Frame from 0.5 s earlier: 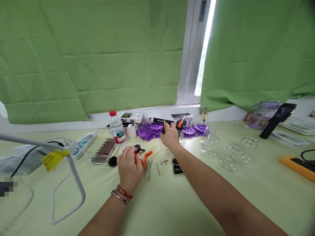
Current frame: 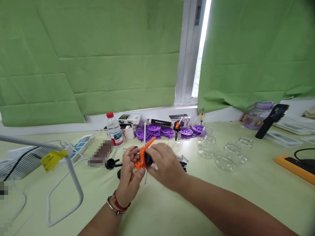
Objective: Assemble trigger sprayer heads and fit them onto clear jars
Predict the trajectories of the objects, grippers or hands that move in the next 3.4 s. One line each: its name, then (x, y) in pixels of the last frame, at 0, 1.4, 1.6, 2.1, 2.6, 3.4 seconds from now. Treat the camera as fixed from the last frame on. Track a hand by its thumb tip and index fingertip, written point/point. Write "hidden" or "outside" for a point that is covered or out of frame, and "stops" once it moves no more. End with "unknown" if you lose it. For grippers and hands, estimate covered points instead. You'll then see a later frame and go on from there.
black sprayer head with metal spout: (146, 158) (143, 170) (143, 169) (142, 170) (141, 170) (136, 165)
clear jar: hidden (150, 211) (149, 210) (148, 209) (146, 208) (153, 186)
orange trigger lever: (147, 146) (152, 166) (152, 166) (152, 167) (151, 166) (144, 157)
black pump tube: hidden (149, 202) (148, 201) (147, 200) (146, 200) (149, 182)
small brass nozzle tip: hidden (168, 157) (168, 157) (166, 157) (166, 156) (163, 163)
left hand: (143, 166)/(135, 148) (148, 165)/(153, 163) (147, 164)/(152, 163) (147, 164)/(152, 163) (145, 163)/(151, 162) (137, 156)/(143, 157)
right hand: (146, 164)/(143, 154) (166, 152)/(170, 159) (166, 150)/(169, 159) (164, 152)/(167, 161) (166, 150)/(166, 159) (167, 166)/(164, 167)

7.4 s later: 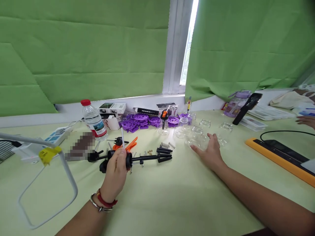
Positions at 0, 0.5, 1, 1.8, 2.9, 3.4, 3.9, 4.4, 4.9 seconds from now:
black sprayer head with metal spout: (127, 161) (129, 160) (131, 154) (139, 153) (141, 157) stops
black pump tube: (150, 157) (147, 161) (146, 167) (148, 173) (146, 167) stops
left hand: (125, 149)/(129, 156) (127, 152)/(129, 152) (152, 174)/(132, 145) unknown

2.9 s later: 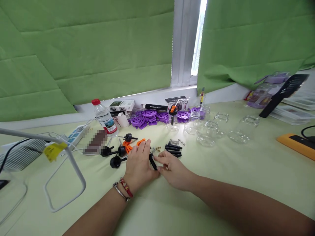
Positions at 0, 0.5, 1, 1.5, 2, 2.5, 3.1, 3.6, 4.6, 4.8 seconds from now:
black pump tube: (154, 164) (155, 166) (154, 163) (154, 163) (154, 163) (154, 163) (153, 162) (153, 163) (156, 169) (168, 170)
left hand: (156, 167)/(151, 140) (156, 168)/(152, 141) (156, 168)/(151, 141) (155, 167)/(150, 141) (155, 167)/(150, 141) (154, 166)/(150, 141) (154, 167)/(151, 141) (158, 169)/(149, 140) (160, 178)/(155, 155) (162, 173)/(156, 158)
right hand: (159, 169)/(151, 167) (159, 174)/(151, 168) (159, 174)/(152, 168) (158, 174)/(150, 166) (158, 173)/(151, 159) (158, 173)/(150, 160) (158, 170)/(152, 156) (175, 166)/(168, 163) (159, 175)/(162, 181) (171, 178)/(176, 182)

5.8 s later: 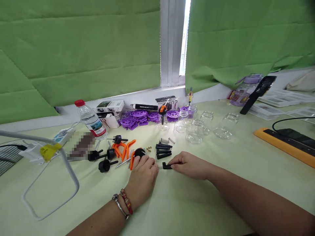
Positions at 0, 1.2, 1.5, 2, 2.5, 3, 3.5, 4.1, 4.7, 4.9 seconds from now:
orange trigger lever: (132, 161) (126, 152) (126, 152) (126, 152) (126, 152) (126, 151) (126, 151) hidden hidden hidden
small metal spring: (160, 168) (155, 163) (155, 160) (166, 146) (165, 143) (164, 143) (164, 141) (165, 142) hidden hidden
left hand: (157, 168)/(157, 172) (151, 164)/(152, 166) (154, 166)/(156, 164) (152, 167)/(156, 165) (152, 167)/(154, 166) (151, 167)/(154, 167) (151, 167)/(154, 168) (134, 158)/(139, 155) (141, 159)/(143, 150) (136, 153)/(139, 147)
right hand: (173, 167)/(172, 172) (155, 164)/(158, 174) (153, 161)/(156, 168) (168, 146)/(174, 146) (167, 144)/(169, 145) (165, 143)/(168, 144) (165, 138)/(169, 141) (172, 140)/(173, 142) (163, 140)/(163, 142) (154, 145)/(152, 143)

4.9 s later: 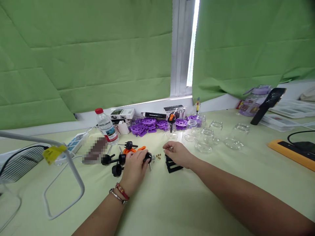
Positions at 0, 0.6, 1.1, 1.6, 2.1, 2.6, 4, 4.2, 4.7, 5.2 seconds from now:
black sprayer head with metal spout: (147, 157) (136, 152) (139, 155) (138, 154) (131, 151) (117, 148) (107, 145) (112, 147) (120, 153) (117, 154)
orange trigger lever: hidden (137, 161) (136, 168) (140, 164) (142, 152) (128, 146) (143, 155) (135, 155) (139, 154) (139, 154)
black sprayer head with orange trigger: (172, 119) (172, 119) (172, 119) (172, 119) (172, 119) (172, 119) (172, 119) (172, 119) (171, 117) (163, 116)
clear jar: (171, 134) (171, 134) (171, 134) (171, 134) (171, 134) (171, 134) (171, 134) (171, 134) (169, 135) (164, 134)
left hand: (148, 159)/(150, 153) (137, 149)/(137, 148) (138, 150)/(141, 151) (136, 149)/(141, 149) (140, 154)/(136, 150) (129, 147)/(123, 146) (112, 146)/(109, 137) (112, 151)/(113, 140) (119, 155)/(120, 147) (134, 155)/(130, 140)
right hand: (165, 151)/(162, 149) (148, 152)/(146, 153) (145, 148)/(150, 153) (149, 149)/(150, 153) (152, 149)/(153, 153) (148, 169)/(147, 168) (142, 151)/(146, 150) (135, 153)/(138, 149) (166, 125)/(165, 114) (161, 122)/(159, 112)

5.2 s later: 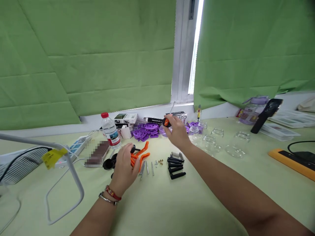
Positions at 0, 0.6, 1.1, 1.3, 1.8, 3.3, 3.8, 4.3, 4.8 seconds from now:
black sprayer head with orange trigger: (167, 122) (155, 166) (146, 157) (145, 155) (142, 153) (136, 150) (132, 150) (137, 167) (137, 168)
clear jar: (167, 140) (154, 191) (148, 188) (146, 186) (145, 182) (142, 176) (150, 171) (157, 164) (161, 168)
small brass nozzle tip: hidden (174, 147) (170, 147) (169, 146) (167, 145) (159, 166) hidden hidden hidden
left hand: (138, 159)/(135, 144) (162, 190)/(159, 165) (152, 180)/(152, 165) (150, 178)/(150, 166) (146, 173)/(148, 162) (142, 165)/(145, 160) (141, 164)/(142, 152) (140, 154)/(138, 161) (140, 156)/(140, 160)
right hand: (165, 127)/(164, 117) (172, 138)/(176, 148) (168, 142)/(172, 151) (169, 143)/(169, 147) (167, 143)/(168, 149) (159, 170)/(160, 171) (158, 162)/(151, 163) (158, 160)/(158, 151) (162, 166)/(155, 154)

